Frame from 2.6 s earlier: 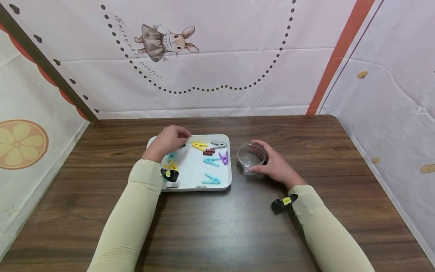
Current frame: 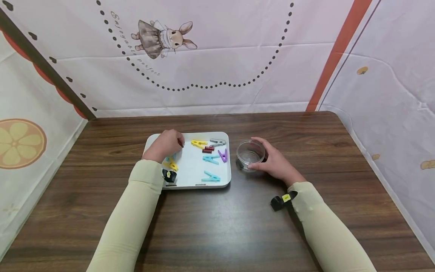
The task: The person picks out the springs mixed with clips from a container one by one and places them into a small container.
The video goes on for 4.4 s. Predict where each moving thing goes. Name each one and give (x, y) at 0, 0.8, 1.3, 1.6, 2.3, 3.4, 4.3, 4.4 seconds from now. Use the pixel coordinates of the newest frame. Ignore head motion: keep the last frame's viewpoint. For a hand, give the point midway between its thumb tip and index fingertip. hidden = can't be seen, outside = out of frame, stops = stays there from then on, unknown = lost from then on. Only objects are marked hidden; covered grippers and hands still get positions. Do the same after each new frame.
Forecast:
dark red spring: (181, 144) (182, 142) (183, 142) (183, 140) (184, 138) (189, 137) (193, 137) (194, 137)
left hand: (178, 147) (180, 144) (181, 142) (182, 141) (184, 140) (190, 140) (193, 139) (194, 139)

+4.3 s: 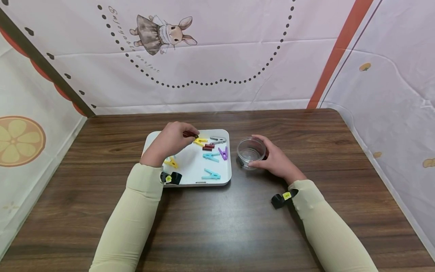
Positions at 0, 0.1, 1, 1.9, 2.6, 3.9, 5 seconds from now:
dark red spring: (193, 134) (194, 135) (198, 134) (203, 136) (208, 137) (215, 137) (221, 139)
left hand: (193, 137) (194, 137) (199, 137) (204, 138) (209, 138) (215, 138) (223, 141)

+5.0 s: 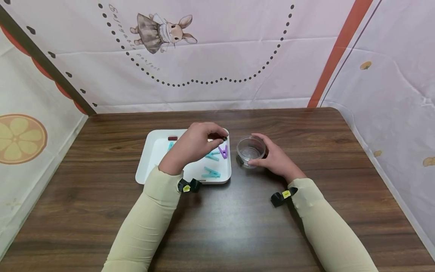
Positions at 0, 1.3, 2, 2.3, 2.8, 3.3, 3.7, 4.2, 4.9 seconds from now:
dark red spring: (221, 138) (227, 138) (231, 140) (233, 140) (236, 140) (239, 140) (240, 141) (242, 142) (244, 144)
left hand: (222, 139) (228, 141) (232, 140) (234, 141) (238, 142) (240, 142) (241, 143) (244, 143) (247, 146)

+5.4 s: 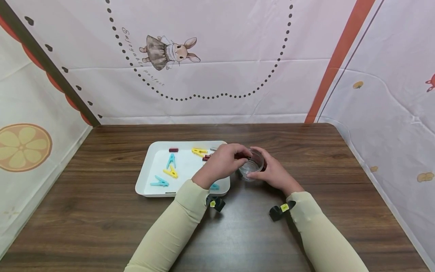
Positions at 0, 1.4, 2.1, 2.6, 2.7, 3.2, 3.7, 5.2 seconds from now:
left hand: (246, 159) (247, 161) (245, 160) (243, 157) (242, 157) (237, 154) (232, 152) (215, 142)

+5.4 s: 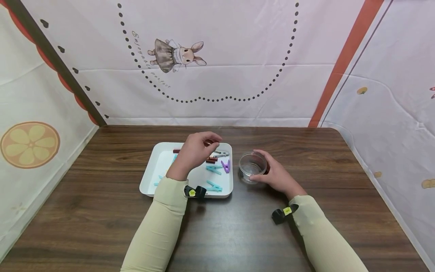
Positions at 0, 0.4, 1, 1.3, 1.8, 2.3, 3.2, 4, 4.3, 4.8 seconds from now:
left hand: (217, 143) (214, 142) (207, 139) (202, 137) (196, 136) (192, 137) (185, 141) (182, 142) (179, 143) (179, 146)

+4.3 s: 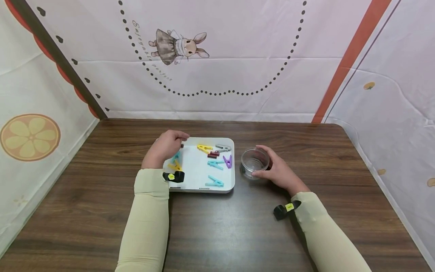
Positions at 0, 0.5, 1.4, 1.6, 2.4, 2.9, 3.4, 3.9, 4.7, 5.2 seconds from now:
dark red spring: (181, 146) (181, 146) (182, 146) (184, 146) (193, 150) (194, 153) (197, 154) (198, 150) (200, 147) (203, 145)
left hand: (181, 137) (181, 141) (179, 144) (181, 144) (190, 150) (191, 155) (194, 157) (197, 152) (200, 149) (203, 147)

